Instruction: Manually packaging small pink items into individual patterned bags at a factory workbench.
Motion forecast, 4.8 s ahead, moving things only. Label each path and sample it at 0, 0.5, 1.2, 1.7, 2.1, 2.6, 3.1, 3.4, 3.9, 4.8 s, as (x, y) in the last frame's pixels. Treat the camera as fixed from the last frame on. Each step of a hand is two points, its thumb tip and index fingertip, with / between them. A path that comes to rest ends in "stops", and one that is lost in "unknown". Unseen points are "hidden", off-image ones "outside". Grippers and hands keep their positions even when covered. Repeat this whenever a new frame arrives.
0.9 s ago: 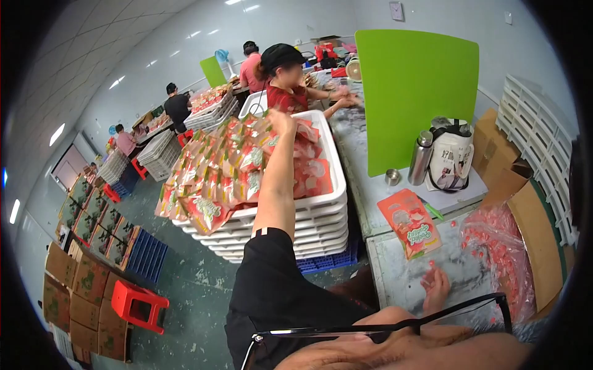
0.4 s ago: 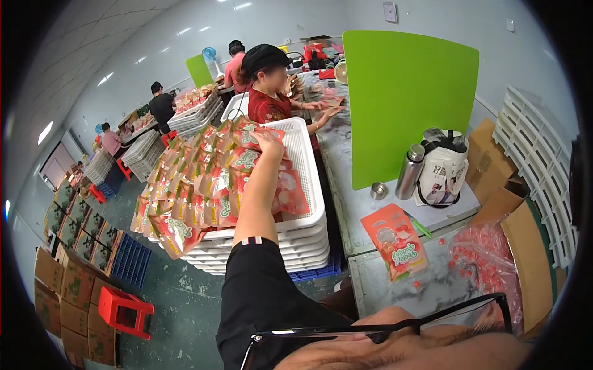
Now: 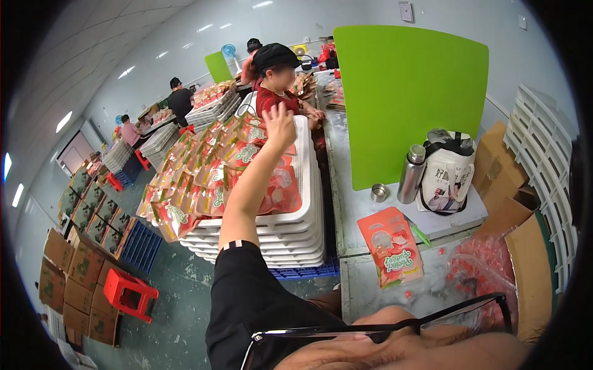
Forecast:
red patterned gummy pouch: (391, 245) (391, 245) (391, 245) (394, 244) (395, 276) (369, 284) (358, 277) (352, 277) (358, 284) (346, 304)
filled red gummy pouch: (258, 131) (258, 131) (258, 131) (258, 131) (258, 131) (258, 131) (258, 131) (275, 137) (256, 131) (288, 148)
filled red gummy pouch: (270, 190) (270, 190) (270, 190) (270, 190) (270, 190) (270, 190) (270, 190) (281, 187) (250, 187) (263, 193)
left hand: (294, 125)/(289, 113) (397, 287)/(406, 265) (388, 276)/(386, 272) (393, 271)/(389, 267) (386, 297)/(382, 291) (378, 302)/(377, 301) (372, 226)/(371, 222) (299, 156)/(299, 146) (272, 151)/(270, 142) (338, 314)/(374, 293)
right hand: (481, 294)/(486, 289) (484, 271)/(489, 265) (492, 280)/(501, 278) (465, 302)/(483, 289) (382, 309)/(392, 298) (360, 315)/(367, 306) (356, 300)/(358, 294) (347, 297)/(350, 288) (345, 302)/(355, 290) (398, 305)/(410, 300)

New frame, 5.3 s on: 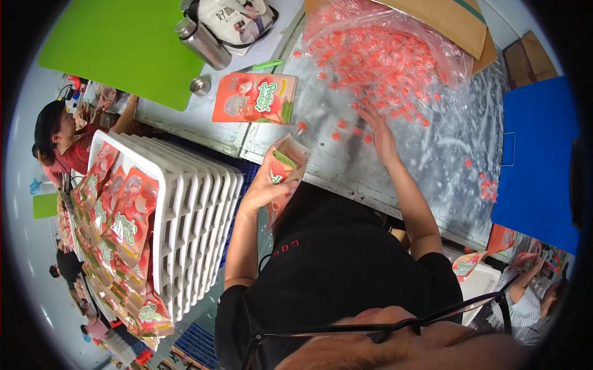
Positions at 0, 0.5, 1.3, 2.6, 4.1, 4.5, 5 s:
red patterned gummy pouch: (284, 174) (276, 175) (264, 171) (297, 150) (293, 159) stops
handful of pink wrapped candies: (353, 131) (354, 126) (332, 133) (323, 131) hidden hidden hidden
handful of pink wrapped candies: hidden hidden hidden hidden (358, 120) (350, 133) (342, 134)
left hand: (292, 186)/(286, 141) (285, 186)/(273, 141) (275, 181)/(259, 140) (315, 165)/(303, 120) (308, 170)/(291, 137) (305, 169)/(286, 137) (306, 172)/(287, 132)
right hand: (375, 119)/(363, 107) (350, 129)/(354, 110) (325, 147)/(320, 124) (317, 120)/(313, 115) (342, 139)/(347, 113) (352, 131)/(347, 112) (334, 150)/(331, 130)

